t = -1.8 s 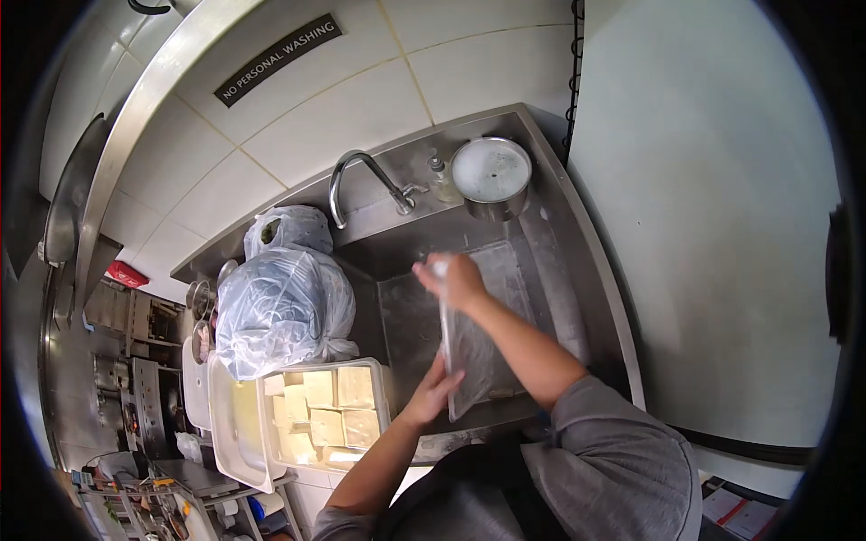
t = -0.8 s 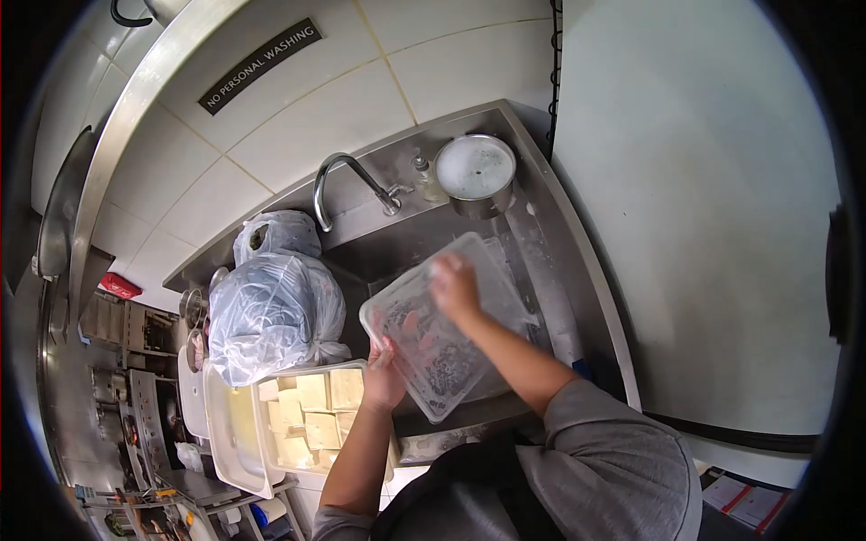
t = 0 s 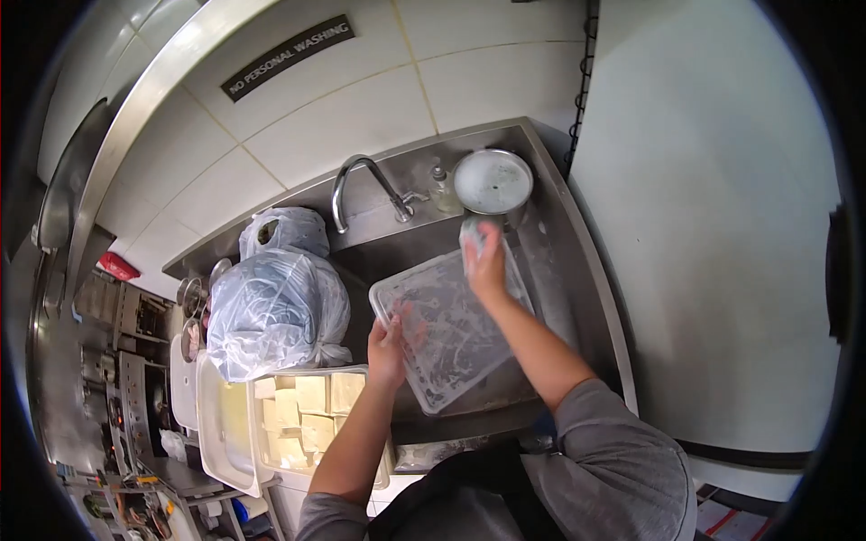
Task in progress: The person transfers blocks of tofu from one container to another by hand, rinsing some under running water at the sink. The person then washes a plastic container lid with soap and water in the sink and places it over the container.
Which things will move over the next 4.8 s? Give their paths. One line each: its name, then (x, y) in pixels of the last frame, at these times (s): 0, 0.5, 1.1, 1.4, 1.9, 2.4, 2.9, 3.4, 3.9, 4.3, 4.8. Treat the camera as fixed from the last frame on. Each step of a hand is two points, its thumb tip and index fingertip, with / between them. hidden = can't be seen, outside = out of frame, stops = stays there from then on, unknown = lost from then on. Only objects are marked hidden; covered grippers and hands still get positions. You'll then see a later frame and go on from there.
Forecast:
clear plastic container lid: (448, 325) (410, 313) (428, 293) (430, 292) (415, 290) (419, 309) (409, 273) (422, 313) (423, 288) (409, 292) (425, 282)
soapy blue-green scouring pad: (472, 237) (494, 182) stops
left hand: (398, 316)/(397, 298) (373, 283)/(372, 277) (364, 275)/(364, 268) (360, 273)/(361, 266) (364, 272)/(367, 263) (370, 267)/(364, 258) (367, 237)/(372, 234) (364, 257)/(346, 249) (362, 247)/(362, 237) (345, 260)/(350, 253) (361, 249)/(367, 243)
right hand: (467, 237)/(478, 224) (418, 212)/(419, 204) (343, 264)/(353, 267) (352, 254)/(354, 258) (351, 253)/(353, 257) (384, 273)/(391, 256) (387, 238)/(400, 207) (425, 310)/(418, 297) (381, 355)/(367, 316) (359, 267)/(362, 240) (388, 231)/(401, 230)

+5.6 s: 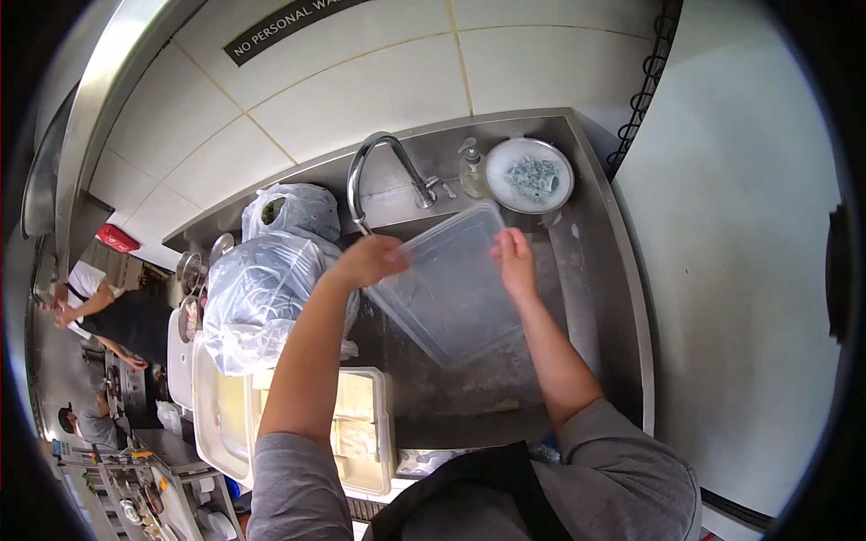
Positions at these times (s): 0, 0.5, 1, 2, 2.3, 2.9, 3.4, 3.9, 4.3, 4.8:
clear plastic container lid: (449, 284) (407, 294) (371, 311) (322, 430) (295, 456) (302, 430) stops
left hand: (407, 261)/(399, 253) (354, 272)/(358, 267) (315, 317)/(303, 306) (212, 470)/(201, 460) (220, 470)/(218, 453) (244, 425)/(241, 409) (249, 431)/(246, 413) (267, 439)/(242, 414) (269, 441)/(244, 413) (272, 444)/(247, 413)
right hand: (500, 233)/(492, 236) (364, 267)/(364, 236) (440, 194)/(442, 180) (452, 362)/(436, 340) (404, 439)/(399, 406) (371, 435)/(375, 410) (380, 440)/(378, 420) (372, 459)/(384, 440) (379, 463)/(388, 444) (378, 470)/(386, 452)

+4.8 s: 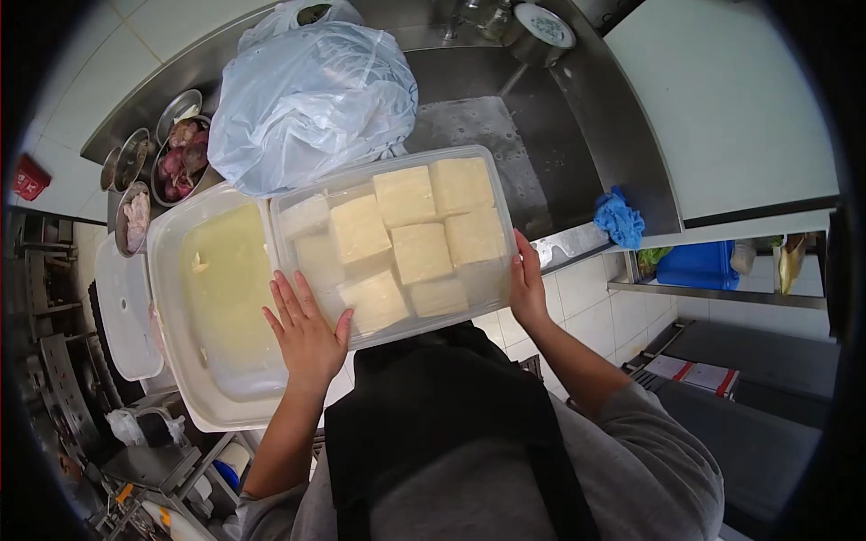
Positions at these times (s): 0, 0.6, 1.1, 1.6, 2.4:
left hand: (344, 310)/(295, 274) (356, 320)/(315, 272) unknown
right hand: (519, 256)/(519, 232) (514, 267)/(522, 264) (515, 272)/(514, 262) (475, 139)/(481, 142) (465, 141)/(471, 147)

